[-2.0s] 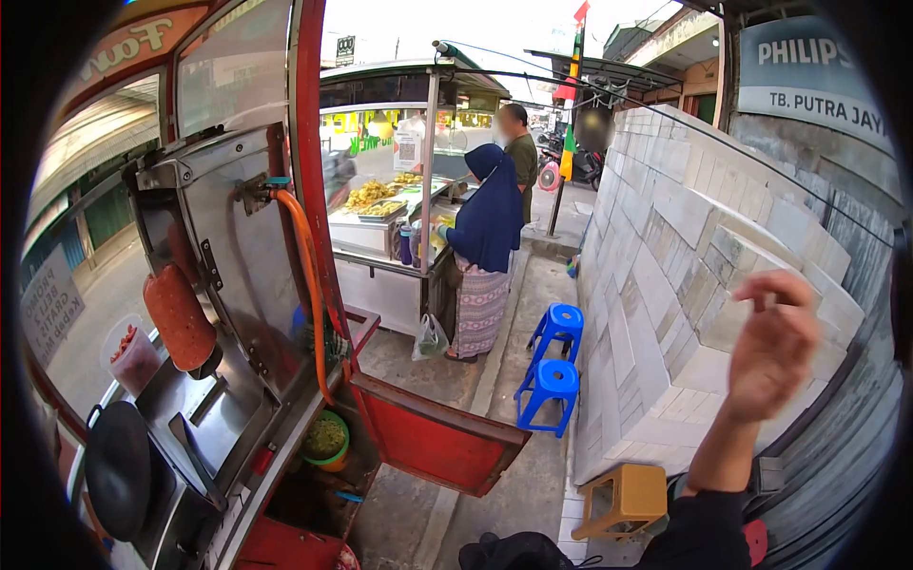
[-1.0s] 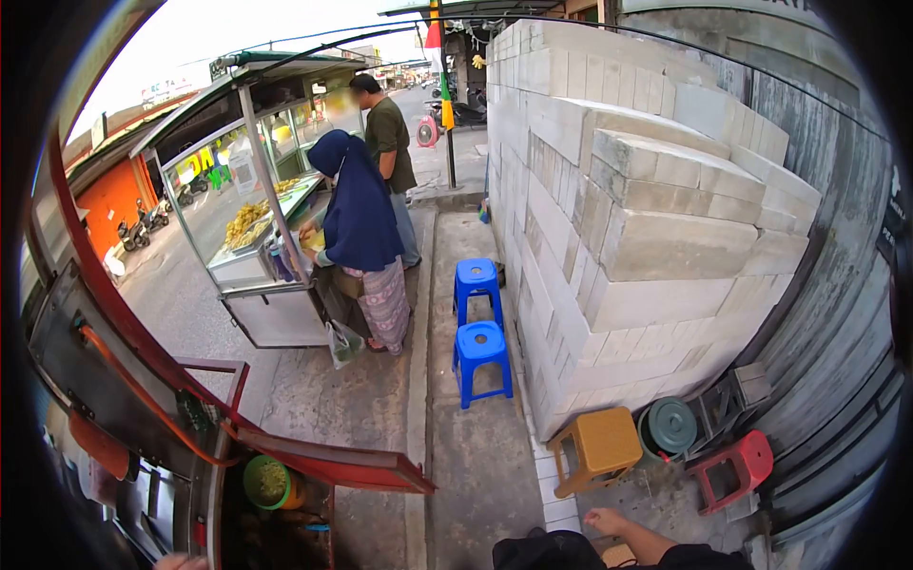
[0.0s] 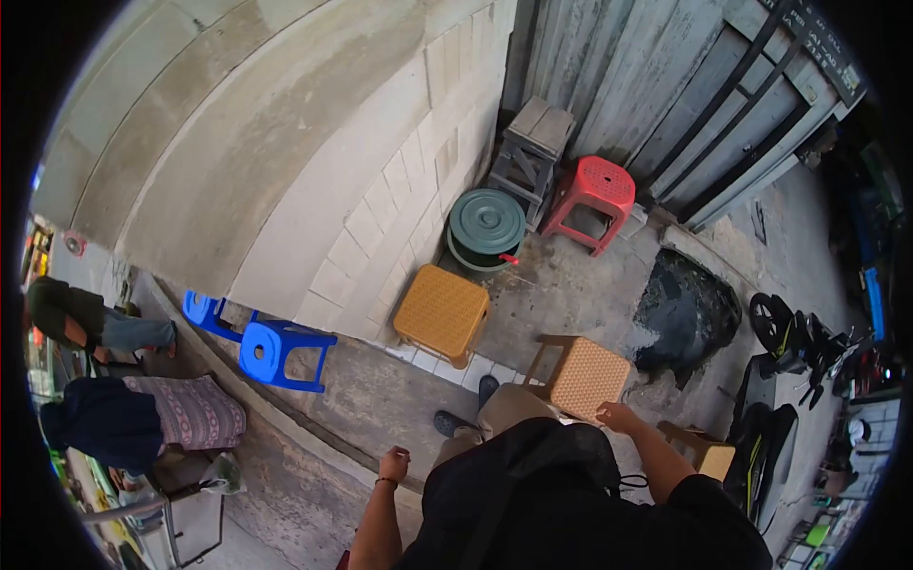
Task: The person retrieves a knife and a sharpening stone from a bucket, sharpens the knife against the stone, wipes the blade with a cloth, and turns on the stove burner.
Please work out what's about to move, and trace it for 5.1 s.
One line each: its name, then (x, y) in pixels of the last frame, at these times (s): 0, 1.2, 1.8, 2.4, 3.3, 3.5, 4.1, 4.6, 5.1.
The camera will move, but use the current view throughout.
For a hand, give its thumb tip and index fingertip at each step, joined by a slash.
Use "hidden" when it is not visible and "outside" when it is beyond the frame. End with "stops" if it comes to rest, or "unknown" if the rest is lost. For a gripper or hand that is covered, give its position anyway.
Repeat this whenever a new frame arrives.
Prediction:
long knife with red handle: (508, 259) (508, 259) (506, 259) (559, 254) (505, 259) (494, 259) (475, 279) (472, 275) (532, 251)
dark gray sharpening stone: hidden hidden hidden (490, 252) (464, 389) (463, 386) (466, 388) (463, 395) (465, 422)
left hand: (410, 450)/(408, 449) (490, 270)/(484, 268) (491, 268)/(481, 265) (486, 262)/(477, 255) (456, 388)/(447, 399) (458, 383)/(450, 394) (459, 383)/(453, 394) (460, 395)/(456, 407) (465, 430)/(458, 436)
right hand: (595, 413)/(598, 407) (530, 259)/(529, 257) (504, 264)/(509, 255) (604, 262)/(596, 251) (555, 250)/(555, 246) (536, 255)/(536, 252) (510, 266)/(508, 265) (510, 261)/(505, 261) (565, 270)/(566, 265)

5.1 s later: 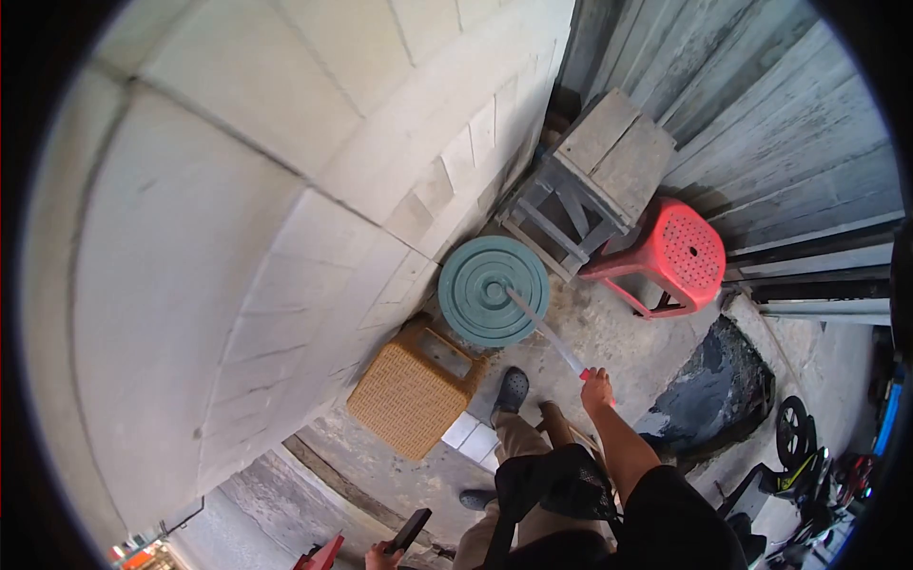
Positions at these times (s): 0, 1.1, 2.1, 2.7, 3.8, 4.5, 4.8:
long knife with red handle: (552, 338) outside outside outside outside outside outside
dark gray sharpening stone: (408, 532) outside outside outside outside outside outside
left hand: (404, 543)/(398, 544) outside outside outside outside outside outside
right hand: (587, 380)/(591, 371) outside outside outside outside outside outside

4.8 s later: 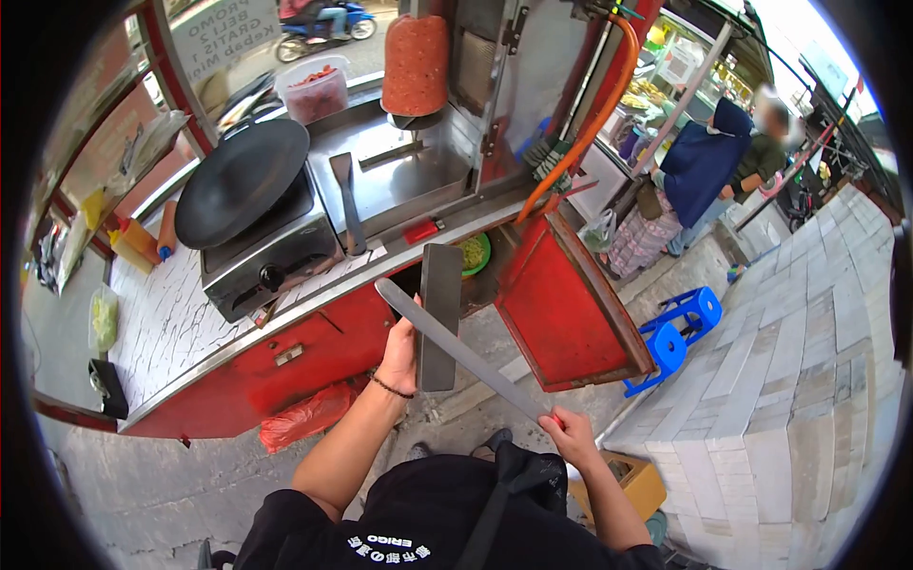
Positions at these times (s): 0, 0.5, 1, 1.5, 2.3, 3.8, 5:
long knife with red handle: (471, 361) (438, 235) (443, 322) (459, 347) (459, 281) (460, 278) (499, 367)
dark gray sharpening stone: (439, 316) (491, 336) (485, 333) (458, 334) (475, 345) (498, 349) (415, 321)
left hand: (411, 294)/(447, 305) (465, 311)/(494, 322) (452, 311)/(482, 317) (426, 318)/(462, 325) (448, 319)/(485, 332) (463, 326)/(500, 332) (389, 311)/(446, 316)
right hand: (540, 414)/(555, 426) (524, 322)/(546, 339) (538, 371)/(559, 380) (550, 385)/(574, 395) (565, 355)/(592, 366) (577, 347)/(606, 358) (587, 389)/(612, 397)

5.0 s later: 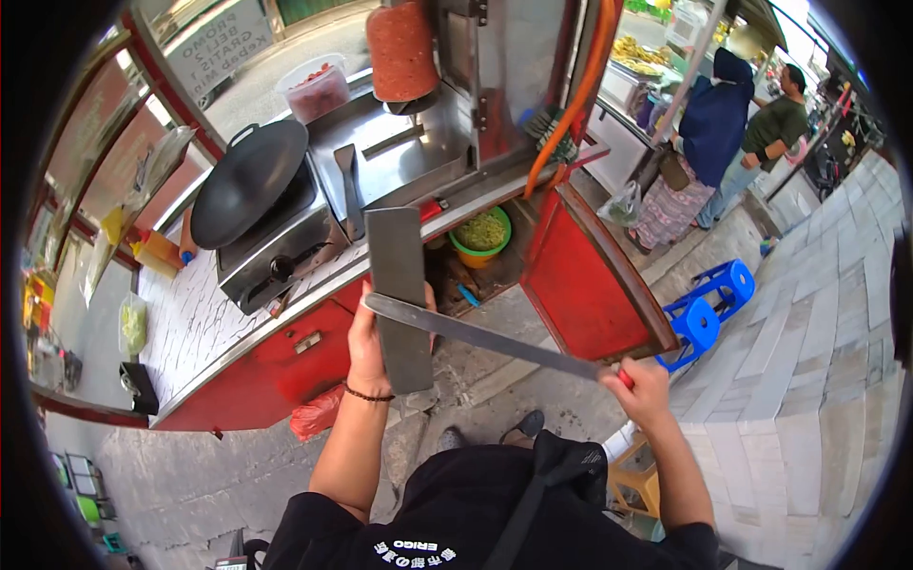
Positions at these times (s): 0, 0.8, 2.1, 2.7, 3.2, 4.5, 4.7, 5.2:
long knife with red handle: (502, 345) (459, 263) (457, 279) (429, 202) (440, 213) (512, 325) (467, 241) (478, 246)
dark gray sharpening stone: (399, 298) (490, 325) (493, 322) (517, 341) (499, 327) (424, 288) (496, 321) (491, 322)
left hand: (374, 289)/(431, 292) (443, 296)/(493, 303) (458, 305)/(494, 298) (475, 313)/(507, 311) (445, 297)/(490, 300) (395, 271)/(445, 277) (444, 290)/(496, 301) (447, 289)/(494, 302)
right hand: (596, 366)/(624, 376) (592, 330)/(627, 343) (580, 336)/(609, 351) (560, 301)/(593, 319) (568, 303)/(599, 323) (603, 357)/(631, 368) (590, 317)/(623, 332) (590, 321)/(620, 337)

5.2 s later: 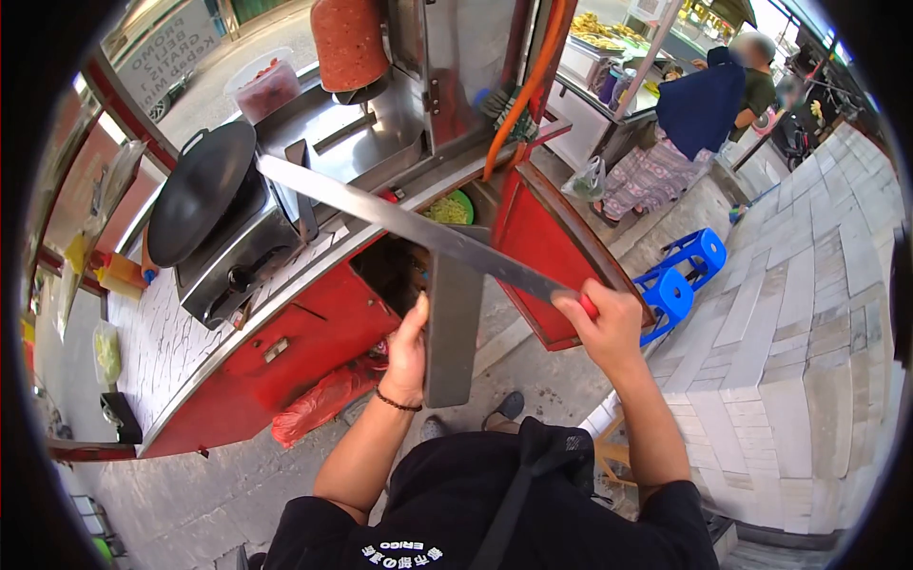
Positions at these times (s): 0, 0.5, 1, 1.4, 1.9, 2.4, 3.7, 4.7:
long knife with red handle: (435, 237) (419, 241) (397, 237) (391, 269) (357, 261) (358, 250) (334, 330) (247, 328)
dark gray sharpening stone: (455, 316) (455, 316) (458, 312) (460, 316) (464, 323) (463, 324) (346, 316) (379, 359)
left hand: (406, 286)/(457, 295) (404, 287)/(455, 294) (400, 284)/(452, 287) (409, 293)/(453, 290) (419, 300)/(455, 293) (419, 299)/(453, 293) (321, 310)/(354, 300) (328, 340)/(368, 327)
right hand: (561, 307)/(594, 321) (548, 299)/(586, 313) (537, 290)/(578, 304) (542, 304)/(581, 314) (517, 305)/(557, 312) (511, 303)/(547, 314) (446, 362)/(482, 370) (388, 360)/(430, 363)

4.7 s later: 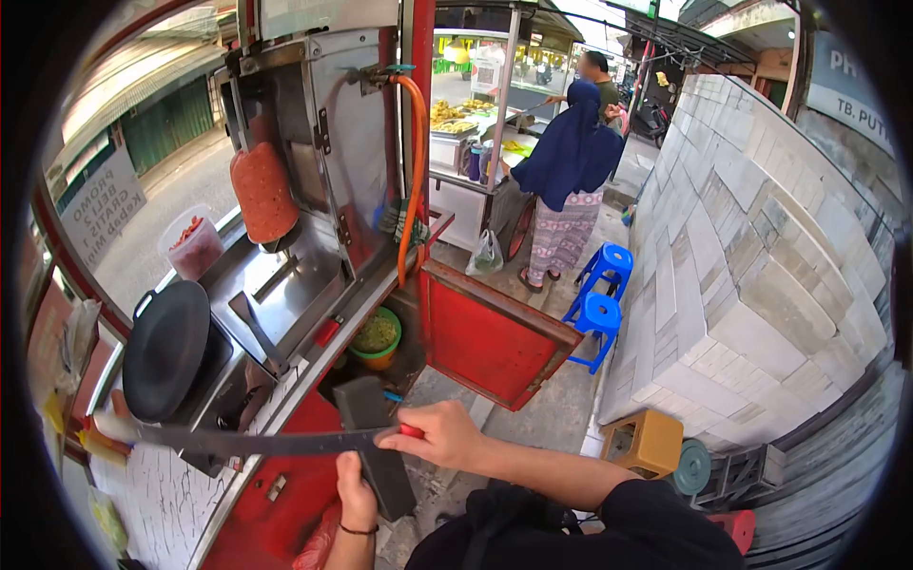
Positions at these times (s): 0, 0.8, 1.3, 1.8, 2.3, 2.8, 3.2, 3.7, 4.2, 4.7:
long knife with red handle: (264, 445) (298, 463) (278, 453) (273, 392) (292, 374) (312, 431) (322, 392) (381, 380) (364, 400) (344, 398)
dark gray sharpening stone: (377, 447) (353, 446) (377, 450) (398, 450) (383, 445) (356, 438) (389, 413) (423, 363) (369, 371) (366, 378)
left hand: (331, 444)/(357, 426) (320, 444)/(356, 436) (338, 447)/(365, 437) (360, 442)/(380, 427) (344, 437)/(369, 422) (321, 431)/(358, 418) (355, 408)/(390, 397) (393, 355)/(430, 347) (343, 367)/(378, 359) (330, 379)/(361, 368)
right hand: (387, 434)/(419, 428) (404, 448)/(434, 442) (396, 439)/(427, 430) (401, 412)/(430, 409) (413, 411)/(443, 409) (425, 431)/(454, 425) (437, 392)/(463, 387) (481, 365)/(503, 360) (459, 373)/(485, 365) (442, 373)/(469, 362)

